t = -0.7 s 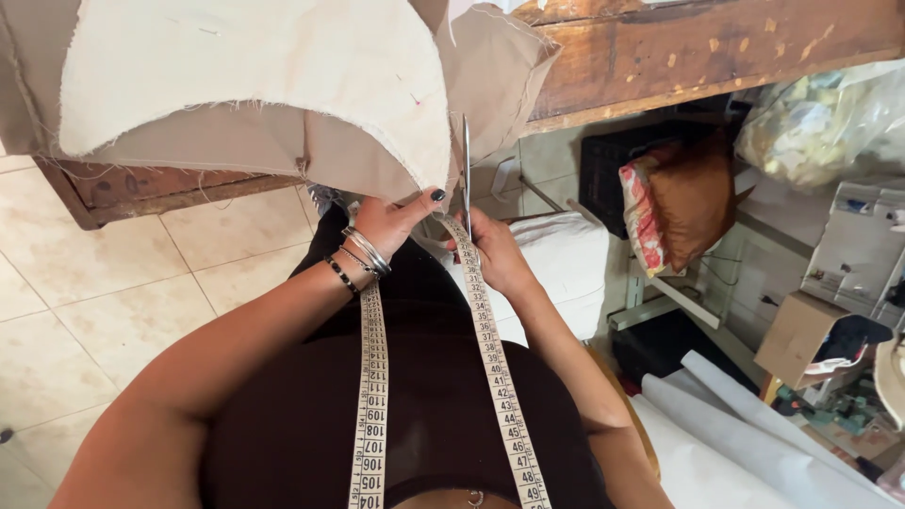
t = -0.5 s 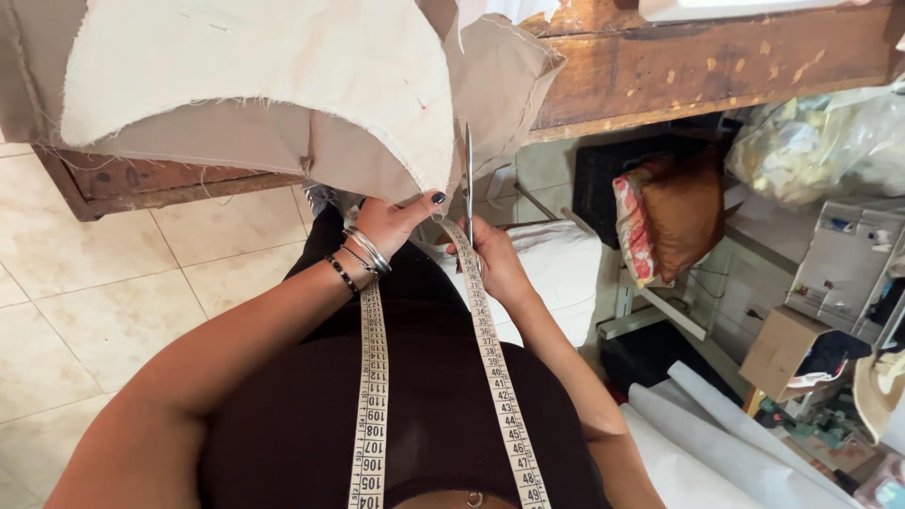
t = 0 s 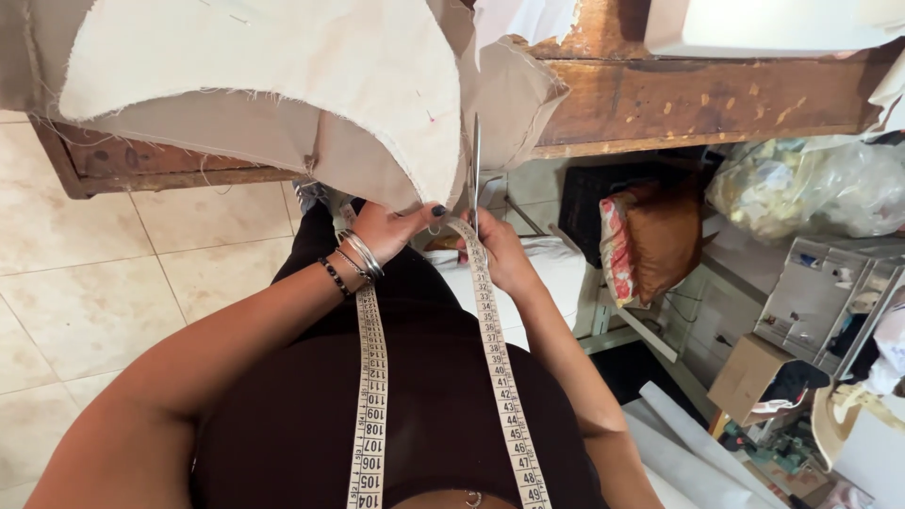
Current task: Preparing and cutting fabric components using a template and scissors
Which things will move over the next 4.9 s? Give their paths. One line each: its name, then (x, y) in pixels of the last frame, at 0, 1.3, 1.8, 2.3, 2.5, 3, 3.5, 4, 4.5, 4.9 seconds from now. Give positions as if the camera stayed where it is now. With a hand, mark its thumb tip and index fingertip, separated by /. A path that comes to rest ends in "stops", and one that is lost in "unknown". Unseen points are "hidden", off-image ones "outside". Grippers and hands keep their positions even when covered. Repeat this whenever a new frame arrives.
cream template pinned to taupe fabric: (297, 64) (301, 64) (298, 75) (291, 80) (284, 76) (261, 58) (247, 31) (256, 31) (259, 38) (265, 36)
metal scissors: (475, 184) (480, 164) (475, 145) (471, 140) (468, 134) (469, 119) (468, 102) (469, 85) (470, 79) (485, 62)
left hand: (429, 225)/(415, 205) (425, 226)/(414, 203) (419, 238)/(414, 218) (410, 242)/(405, 217) (404, 240)/(402, 235) (390, 240)/(390, 226) (420, 161)/(414, 147) (447, 139)/(443, 100) (463, 155)/(471, 146) (474, 153)/(473, 150)
right hand: (450, 241)/(459, 235) (469, 217)/(473, 215) (464, 202)/(470, 199) (470, 198)/(475, 196) (467, 191)/(472, 189) (468, 171)/(479, 168) (466, 162)/(475, 170) (476, 145)/(481, 153) (482, 138)/(483, 148) (496, 132)/(499, 133)

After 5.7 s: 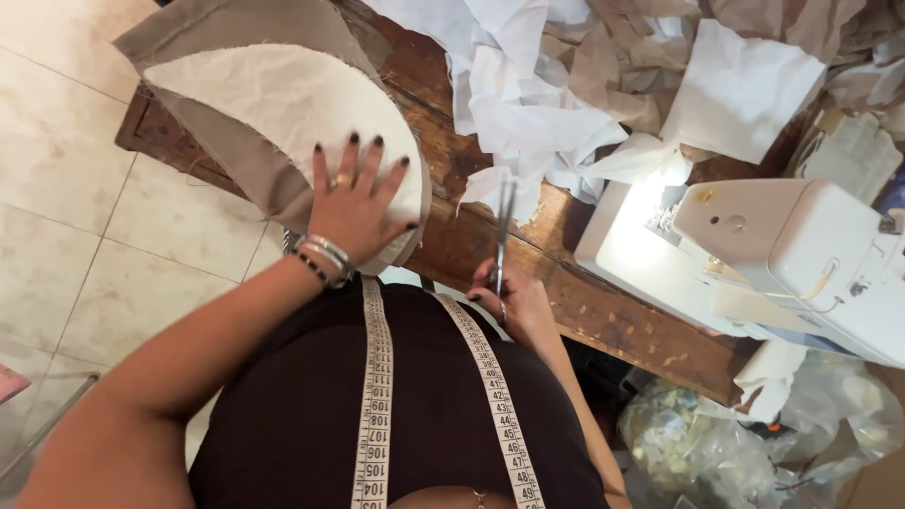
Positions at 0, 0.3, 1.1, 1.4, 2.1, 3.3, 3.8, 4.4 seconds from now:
cream template pinned to taupe fabric: (304, 113) (318, 109) (305, 104) (297, 95) (298, 102) (301, 117) (302, 122) (308, 136)
metal scissors: (502, 247) (458, 227) (426, 224) (410, 207) (411, 195) (412, 199) (406, 190) (401, 182)
left hand: (411, 218)/(410, 157) (363, 253)/(383, 212) (376, 196)/(375, 190) (373, 194)/(375, 186) (370, 192)/(373, 186) (356, 218)/(359, 216) (352, 228)/(357, 226) (341, 247)/(344, 242)
right hand: (467, 292)/(477, 280) (445, 267)/(454, 268) (422, 265)/(429, 272) (397, 247)/(406, 252) (391, 236)/(409, 245) (398, 242)/(415, 250) (391, 230)/(408, 239) (386, 226)/(405, 234)

